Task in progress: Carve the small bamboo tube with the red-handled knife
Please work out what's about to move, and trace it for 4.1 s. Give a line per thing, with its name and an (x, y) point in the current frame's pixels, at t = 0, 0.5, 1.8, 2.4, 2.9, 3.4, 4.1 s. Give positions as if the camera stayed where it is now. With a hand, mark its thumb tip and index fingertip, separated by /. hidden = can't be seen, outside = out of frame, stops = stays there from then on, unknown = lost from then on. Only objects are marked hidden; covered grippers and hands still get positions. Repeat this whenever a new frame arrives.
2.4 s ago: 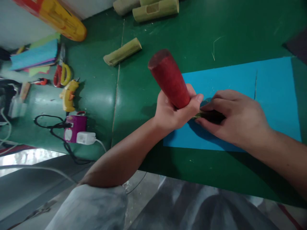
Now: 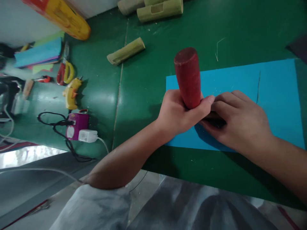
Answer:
red-handled carving knife: (189, 83) (209, 79) (179, 81) (201, 86) (203, 82) (183, 79) (176, 92)
left hand: (214, 97)/(193, 110) (225, 99)/(202, 107) (222, 79)/(195, 101) (223, 101)/(190, 111) (227, 102)/(192, 110) (226, 85)/(193, 104) (224, 90)/(197, 101)

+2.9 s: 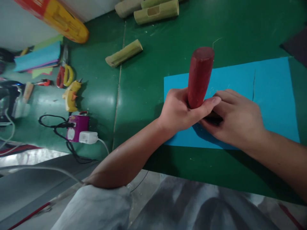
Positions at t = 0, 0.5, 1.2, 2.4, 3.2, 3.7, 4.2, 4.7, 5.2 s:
red-handled carving knife: (199, 82) (179, 79) (172, 92) (183, 129) (300, 82) (298, 89) (297, 87) (296, 85) (283, 69)
small thin bamboo tube: (211, 117) (204, 114) (207, 113) (213, 124) (212, 112) (211, 114) (216, 115) (215, 112) (213, 112)
left hand: (222, 100)/(189, 110) (221, 84)/(190, 103) (217, 88)/(194, 100) (219, 133)/(201, 104) (202, 116)/(199, 107) (199, 116)/(201, 111) (204, 117)/(206, 109) (205, 115)/(207, 108) (205, 114)/(209, 108)
right hand: (201, 112)/(202, 115) (199, 115)/(201, 116) (199, 115)/(199, 111) (204, 117)/(192, 108) (227, 92)/(240, 80) (226, 91)/(235, 88) unknown

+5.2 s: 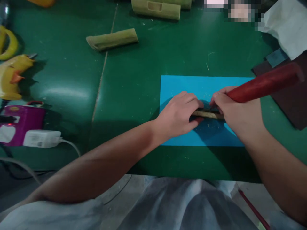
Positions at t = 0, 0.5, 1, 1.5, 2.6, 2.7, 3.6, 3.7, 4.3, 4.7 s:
red-handled carving knife: (259, 86) (250, 85) (252, 82) (250, 82) (248, 79) (248, 78) (258, 91) (257, 91) (257, 91) (256, 85)
right hand: (213, 95)/(216, 101) (209, 97)/(218, 100) (211, 94)/(216, 102) (210, 95)/(216, 103) (209, 94)/(218, 101) (208, 94)/(218, 101) (211, 96)/(216, 106) (211, 96)/(216, 105) (210, 96)/(216, 108) (211, 93)/(215, 103)

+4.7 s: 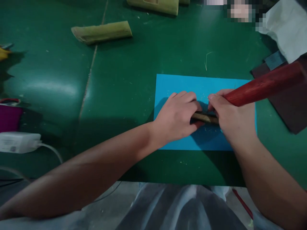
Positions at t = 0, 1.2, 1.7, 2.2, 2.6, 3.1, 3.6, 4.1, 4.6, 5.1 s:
red-handled carving knife: (258, 89) (258, 90) (257, 88) (260, 86) (260, 88) (259, 95) (260, 96) (260, 101) (260, 101) (253, 101)
right hand: (209, 95)/(214, 106) (209, 97)/(215, 107) (209, 96)/(215, 107) (210, 97)/(217, 109) (207, 99)/(215, 109) (208, 100)/(218, 113) (210, 100)/(215, 111) (207, 101)/(213, 112) (208, 100)/(215, 115) (206, 101)/(213, 111)

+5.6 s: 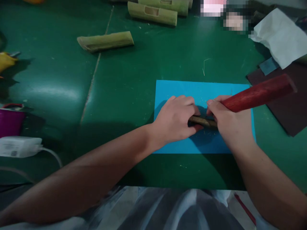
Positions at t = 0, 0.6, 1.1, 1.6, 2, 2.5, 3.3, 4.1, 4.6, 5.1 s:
red-handled carving knife: (252, 96) (252, 96) (254, 96) (252, 93) (261, 104) (256, 106) (251, 101) (254, 98) (251, 100) (258, 95)
right hand: (207, 101)/(213, 113) (207, 103)/(212, 112) (208, 101)/(213, 112) (207, 104)/(215, 117) (214, 98)/(217, 113) (209, 101)/(214, 113) (206, 100)/(211, 111) (210, 99)/(212, 110) (208, 100)/(211, 110) (211, 98)/(214, 109)

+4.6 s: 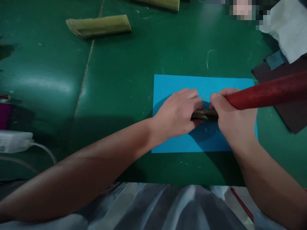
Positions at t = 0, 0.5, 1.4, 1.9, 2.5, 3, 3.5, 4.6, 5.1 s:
red-handled carving knife: (260, 95) (267, 90) (264, 96) (264, 105) (263, 96) (265, 95) (261, 95) (262, 92) (261, 91)
right hand: (212, 95)/(215, 105) (214, 93)/(218, 105) (213, 96)/(217, 108) (210, 100)/(215, 112) (212, 96)/(216, 107) (213, 96)/(217, 109) (210, 96)/(215, 108) (211, 95)/(216, 107) (211, 94)/(214, 106)

